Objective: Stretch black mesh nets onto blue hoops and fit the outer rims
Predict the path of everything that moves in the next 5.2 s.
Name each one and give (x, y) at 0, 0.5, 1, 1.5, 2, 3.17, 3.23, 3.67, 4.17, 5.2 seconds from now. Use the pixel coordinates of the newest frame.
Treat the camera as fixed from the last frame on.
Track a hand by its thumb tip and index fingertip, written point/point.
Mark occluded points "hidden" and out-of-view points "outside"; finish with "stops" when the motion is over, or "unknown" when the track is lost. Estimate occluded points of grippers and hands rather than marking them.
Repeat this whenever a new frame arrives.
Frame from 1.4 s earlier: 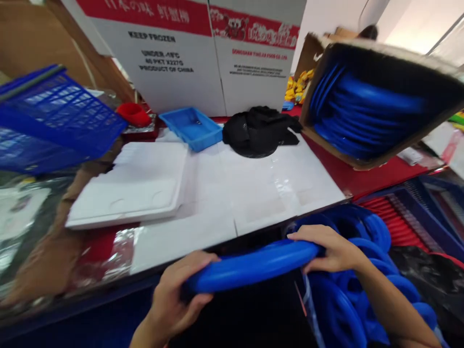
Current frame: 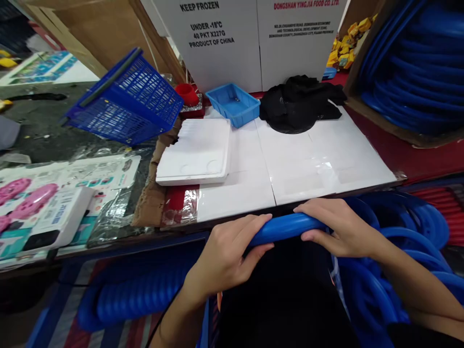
blue rimmed disc with black mesh: (284, 231) (270, 248) (281, 241) (279, 244) (290, 266) (265, 266) (262, 264) (272, 251) (246, 243) (251, 231)
right hand: (300, 240)/(292, 215) (320, 258)/(306, 220) (313, 250)/(303, 223) (322, 250)/(310, 221) (314, 288)/(307, 253) (309, 279)/(295, 236) (312, 267)/(298, 234) (284, 262)/(272, 233) (300, 244)/(291, 222) (308, 219)/(304, 200)

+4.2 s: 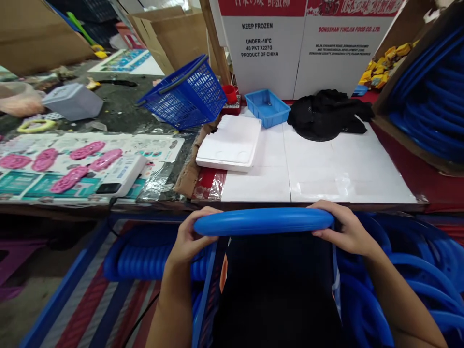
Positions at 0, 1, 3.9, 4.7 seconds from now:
blue rimmed disc with black mesh: (264, 222) (269, 214) hidden hidden
blue plastic hoop: hidden hidden (430, 300) (300, 195)
right hand: (312, 232)/(307, 212) (322, 213)/(321, 196) (432, 254)/(423, 250) (337, 253)/(334, 264)

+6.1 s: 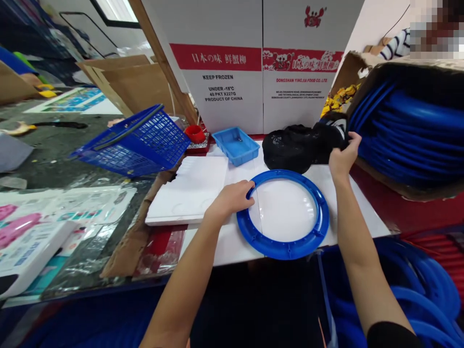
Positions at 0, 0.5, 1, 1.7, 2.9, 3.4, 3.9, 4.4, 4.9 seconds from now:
blue plastic hoop: (283, 213) (281, 211) (282, 209) (282, 209) (283, 210) (276, 245) (275, 224) stops
black mesh net with white logo: (331, 131) (309, 148) (269, 196) (291, 179) (312, 201) (283, 230) (268, 225) (273, 224) (276, 223)
left hand: (250, 197)/(253, 190) (259, 188)/(260, 173) (262, 177)/(266, 189) (271, 185)/(271, 173) (257, 202)/(249, 184) (266, 200)/(275, 187) (262, 184)/(262, 184) (278, 229)/(281, 202) (276, 235)/(277, 192)
right hand: (328, 149)/(337, 131) (302, 151)/(300, 147) (283, 177)/(283, 185) (283, 165)/(285, 171) (337, 192)/(328, 187) (284, 203)/(279, 203) (273, 192)/(266, 193) (282, 188)/(279, 188) (301, 209)/(297, 208)

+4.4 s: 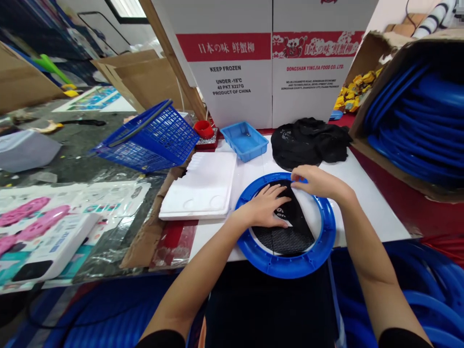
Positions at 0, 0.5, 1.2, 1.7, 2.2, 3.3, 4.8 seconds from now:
black mesh net with white logo: (283, 222) (288, 222) (288, 218) (286, 219) (285, 213) (284, 211) (282, 206)
left hand: (288, 228)/(291, 200) (287, 234)/(287, 190) (287, 230)/(287, 203) (282, 185)/(285, 187) (277, 180)/(284, 180) (275, 180)/(284, 177) (286, 240)/(290, 235)
right hand: (293, 186)/(290, 186) (313, 208)/(309, 207) (294, 199)/(291, 192) (293, 188)/(293, 190) (291, 181)/(286, 181) (292, 177)/(284, 176) (297, 180)/(289, 176)

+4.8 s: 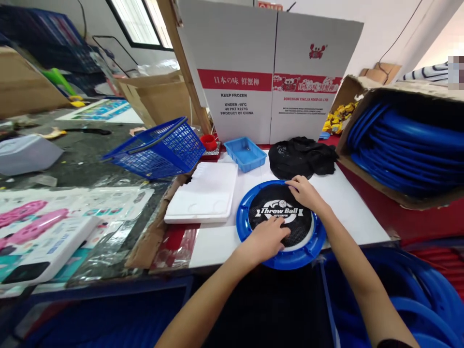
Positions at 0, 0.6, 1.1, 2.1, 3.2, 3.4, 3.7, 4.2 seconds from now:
blue plastic hoop: (281, 222) (282, 223) (282, 222) (290, 215) stops
white foam lid: (204, 192) (204, 192) (204, 192) (208, 191) (209, 182) (210, 180) (204, 169) (208, 185)
left hand: (284, 242)/(287, 238) (279, 245)/(285, 242) (280, 259)/(284, 262) (210, 224)/(211, 204) (205, 211)/(200, 193) (204, 207)/(201, 190) (197, 194)/(192, 180) (203, 212)/(203, 196)
right hand: (293, 189)/(286, 185) (292, 240)/(285, 239) (293, 259)/(286, 263) (300, 257)/(288, 250) unknown

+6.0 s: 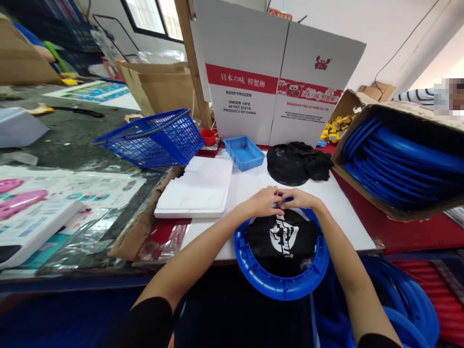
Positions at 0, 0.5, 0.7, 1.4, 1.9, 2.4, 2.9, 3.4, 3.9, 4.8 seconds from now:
blue plastic hoop: (281, 244) (280, 248) (280, 249) (275, 248) (276, 248) (288, 232) (288, 233) (283, 237) stops
black mesh net with white logo: (281, 237) (280, 233) (280, 233) (275, 232) (275, 232) (286, 232) (286, 231) (281, 229) stops
left hand: (281, 212)/(277, 206) (278, 206)/(277, 206) (277, 203)/(275, 203) (272, 196)/(275, 198) (271, 197)/(274, 196) (275, 214)/(269, 202) (265, 200)/(262, 199) (263, 193)/(263, 196) (264, 192)/(264, 191) (263, 192)/(264, 192)
right hand: (282, 209)/(278, 208) (280, 203)/(280, 205) (281, 200)/(280, 203) (278, 196)/(277, 197) (277, 195)/(276, 195) (288, 197)/(284, 196) (283, 196)/(284, 197) (285, 191)/(285, 194) stops

